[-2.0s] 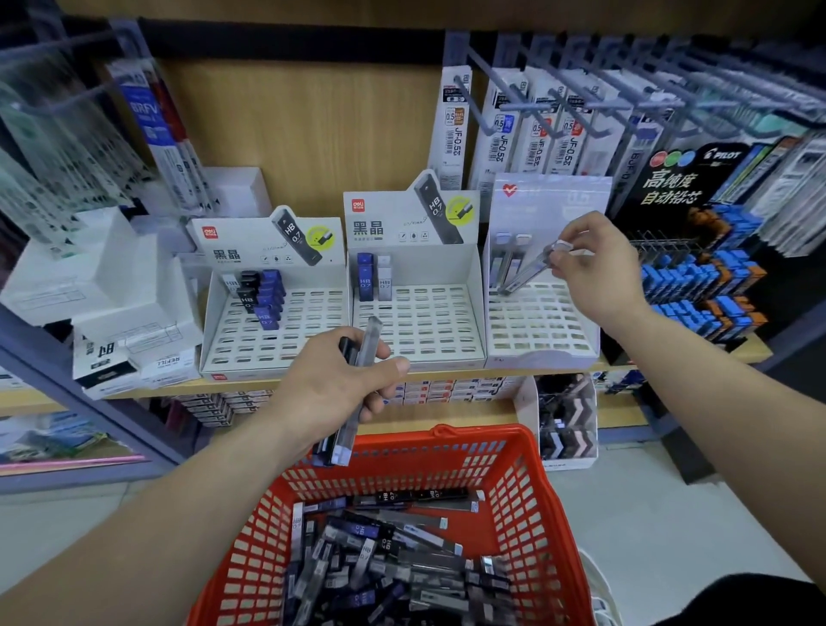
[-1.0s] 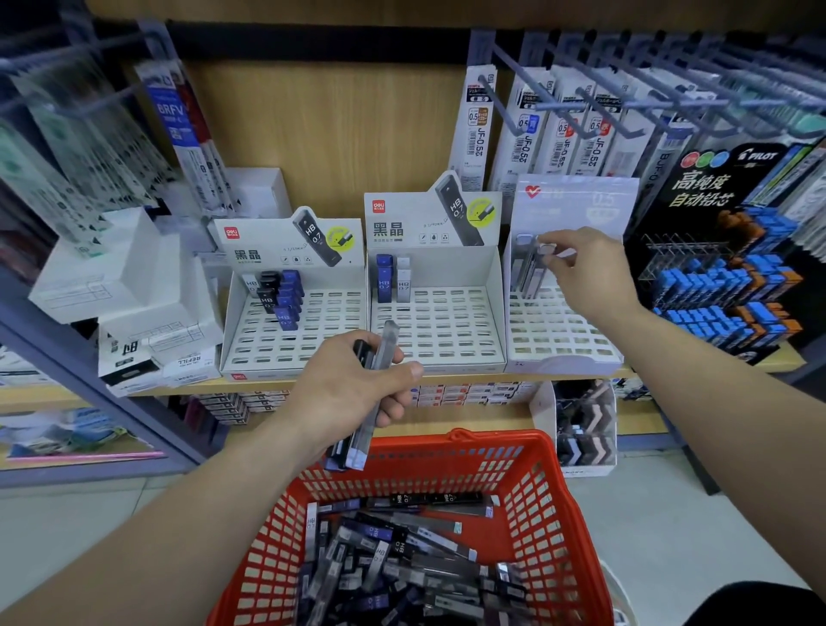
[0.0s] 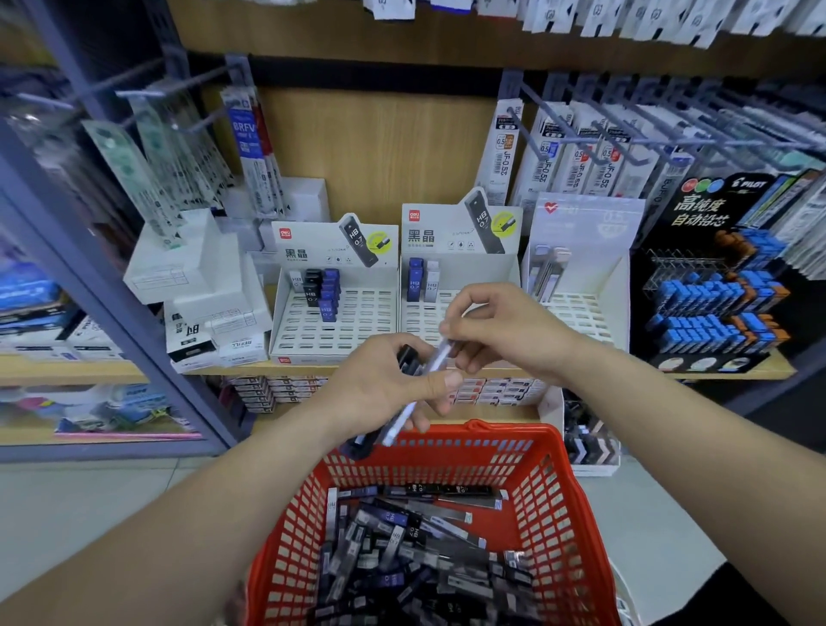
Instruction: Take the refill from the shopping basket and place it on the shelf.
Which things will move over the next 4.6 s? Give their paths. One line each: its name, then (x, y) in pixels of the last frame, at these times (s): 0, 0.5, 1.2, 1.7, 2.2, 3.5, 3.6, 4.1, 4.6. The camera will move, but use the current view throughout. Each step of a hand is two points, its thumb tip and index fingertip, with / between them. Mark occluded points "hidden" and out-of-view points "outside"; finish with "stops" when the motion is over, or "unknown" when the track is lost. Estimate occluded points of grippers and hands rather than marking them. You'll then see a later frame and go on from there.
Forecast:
pale lavender refill case: (419, 391) (444, 363) (557, 298) (548, 275) (541, 275) stops
blue refill case: hidden hidden (393, 404) (383, 402) (379, 402) (406, 349) (427, 343) (469, 349) (373, 297)
black refill case: hidden hidden hidden hidden (396, 379) (342, 343) (339, 344) (322, 346) (306, 349)
black refill case: (383, 400) (371, 385) (404, 374) (395, 370) (388, 368) (326, 330) (329, 337) (390, 362) (287, 356)
left hand: (460, 375)/(444, 369) (436, 353)/(420, 351) (444, 336)/(445, 342) (437, 330)/(438, 336) (430, 328)/(432, 334) (358, 272)/(363, 278) (363, 281)/(365, 288) (431, 339)/(429, 324) (319, 311)/(336, 321)
right hand: (440, 330)/(448, 331) (464, 370)/(469, 359) (580, 263)/(585, 250) (564, 257)/(562, 252) (555, 255)/(547, 254) (408, 371)/(409, 375) (431, 362)/(425, 358) (458, 334)/(456, 327) (376, 282)/(380, 275)

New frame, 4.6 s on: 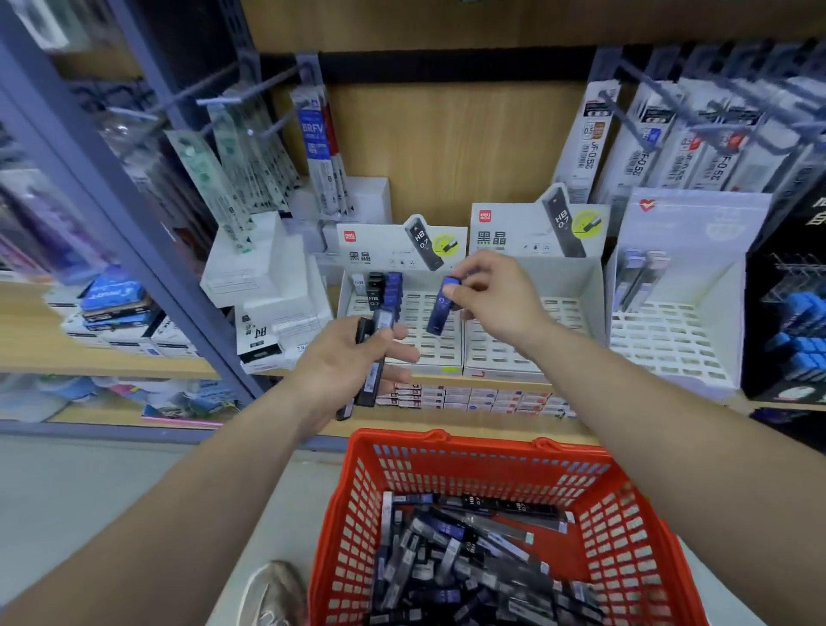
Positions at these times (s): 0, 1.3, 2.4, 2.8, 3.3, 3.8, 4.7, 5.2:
blue refill case: (443, 306) (392, 319) stops
black refill case: (374, 361) (439, 358) (467, 312) (381, 264) (536, 265) (528, 281) stops
black refill case: (355, 368) (424, 386) (376, 351) (316, 344) (396, 325) (449, 330) (470, 340) (497, 341)
left hand: (388, 321)/(405, 333) (449, 360)/(462, 370) (392, 348)/(403, 359) (338, 341)/(343, 333) (400, 338)/(412, 317) (450, 329)/(453, 355) (481, 356)/(482, 335) (499, 350)/(494, 332)
right hand: (446, 290)/(451, 283) (432, 316)/(445, 344) (499, 293)/(501, 284) (401, 244)/(397, 236) (545, 242)/(544, 234) (543, 269)/(537, 263) (497, 313)/(490, 317) (531, 346)/(540, 336)

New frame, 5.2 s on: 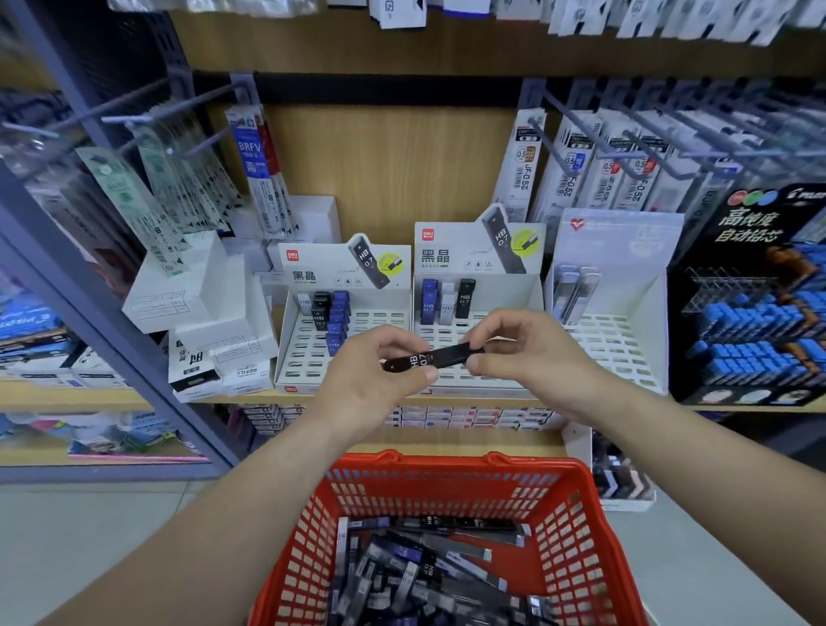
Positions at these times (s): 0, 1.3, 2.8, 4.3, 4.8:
black refill case: (432, 359) (471, 305) hidden hidden hidden
bunch of assorted refill cases: hidden hidden (401, 600) (402, 572) (399, 573)
left hand: (435, 368)/(429, 350) (430, 413)/(421, 361) outside/(401, 581) (411, 559)/(398, 554) (420, 552)/(394, 557)
right hand: (466, 362)/(473, 352) (480, 294)/(478, 288) outside/(476, 572) (449, 564)/(450, 557) (422, 571)/(421, 561)

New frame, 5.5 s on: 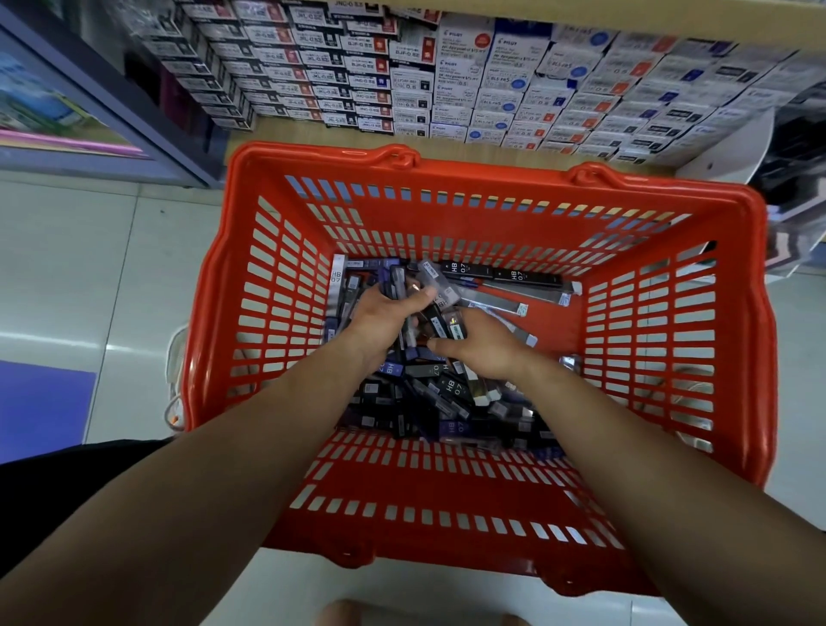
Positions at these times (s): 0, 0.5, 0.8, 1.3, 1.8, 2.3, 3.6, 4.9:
bunch of assorted refill cases: (407, 305) (390, 304) (385, 304) (419, 312) (417, 324) (420, 323) (434, 337) hidden
left hand: (436, 290)/(428, 297) (409, 282)/(397, 283) (405, 280)/(396, 279) (444, 281)/(419, 277) (443, 307)/(432, 303) (452, 306)/(423, 305) (466, 329)/(413, 303) unknown
right hand: (422, 337)/(423, 323) (446, 337)/(450, 337) (477, 321)/(476, 329) (439, 323)/(439, 318) (451, 329)/(441, 307) (443, 328)/(450, 302) (471, 311)/(474, 309) unknown

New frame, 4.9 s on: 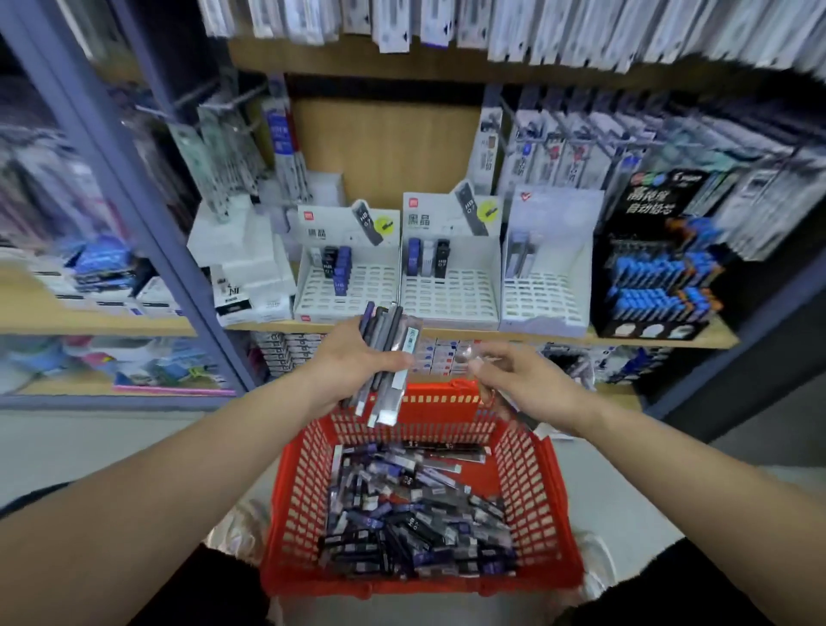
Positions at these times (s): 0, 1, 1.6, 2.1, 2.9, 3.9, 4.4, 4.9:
bunch of assorted refill cases: (381, 359) (401, 325) (422, 323) (421, 318) (413, 318) (408, 316) (381, 298) (380, 296)
grey refill case with pinkish cap: (497, 386) (502, 291) (546, 273) (535, 266) (530, 262) stops
clear refill case with light blue label: (399, 374) (422, 329) (442, 324) (440, 319) (432, 318) (429, 316) (453, 303) (446, 297)
left hand: (419, 359)/(395, 336) (432, 319)/(412, 301) (451, 319)/(431, 300) (448, 316)/(426, 296) (439, 315)/(416, 294) (436, 312)/(425, 293) (417, 289)/(395, 279) (413, 288)/(393, 282)
right hand: (468, 358)/(458, 354) (512, 293)/(517, 288) (556, 268)/(554, 263) (543, 263)/(537, 260) (543, 245)/(539, 238) (432, 290)/(437, 288) (429, 288)/(420, 282) (460, 307)/(459, 302)

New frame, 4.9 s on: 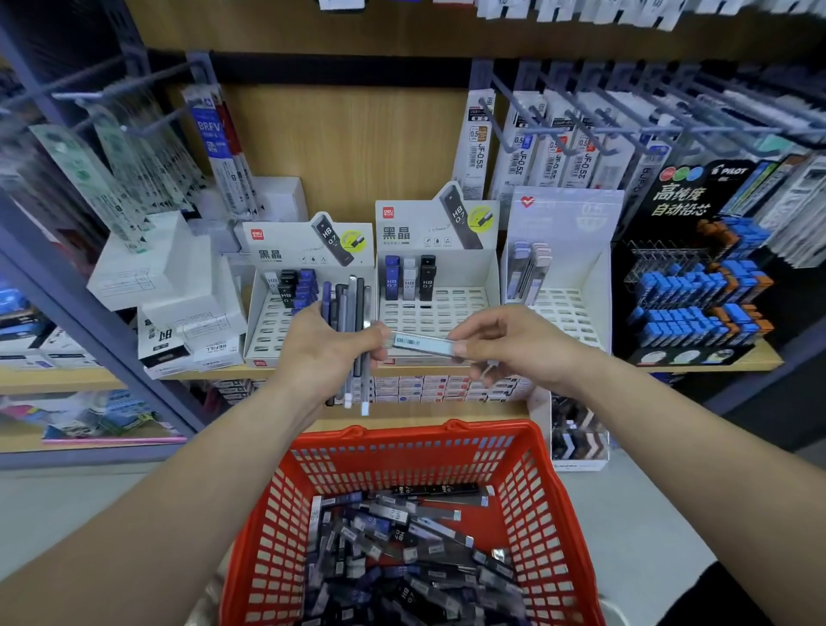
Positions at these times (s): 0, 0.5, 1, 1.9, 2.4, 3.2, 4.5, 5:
bunch of assorted refill cases: (346, 339) (410, 368) (426, 364) (419, 361) (409, 361) (384, 349) (418, 370) (422, 366)
clear refill case with light blue label: (432, 346) (539, 305) (566, 269) (554, 267) stops
clear refill case with light blue label: hidden (423, 388) (439, 377) (431, 373) (426, 372) (429, 354) (561, 298) (573, 279)
left hand: (389, 329)/(363, 318) (449, 364)/(432, 354) (463, 358)/(447, 352) (452, 354)/(440, 362) (447, 349)/(434, 343) (428, 349)/(416, 333) (452, 369)/(439, 367) (453, 363)/(443, 364)
right hand: (451, 351)/(450, 343) (568, 267)/(554, 268) (589, 256)/(583, 250) (571, 247)/(564, 243) (565, 257)/(558, 243) (451, 300)/(450, 307) (604, 265)/(594, 266) (600, 266)/(594, 261)

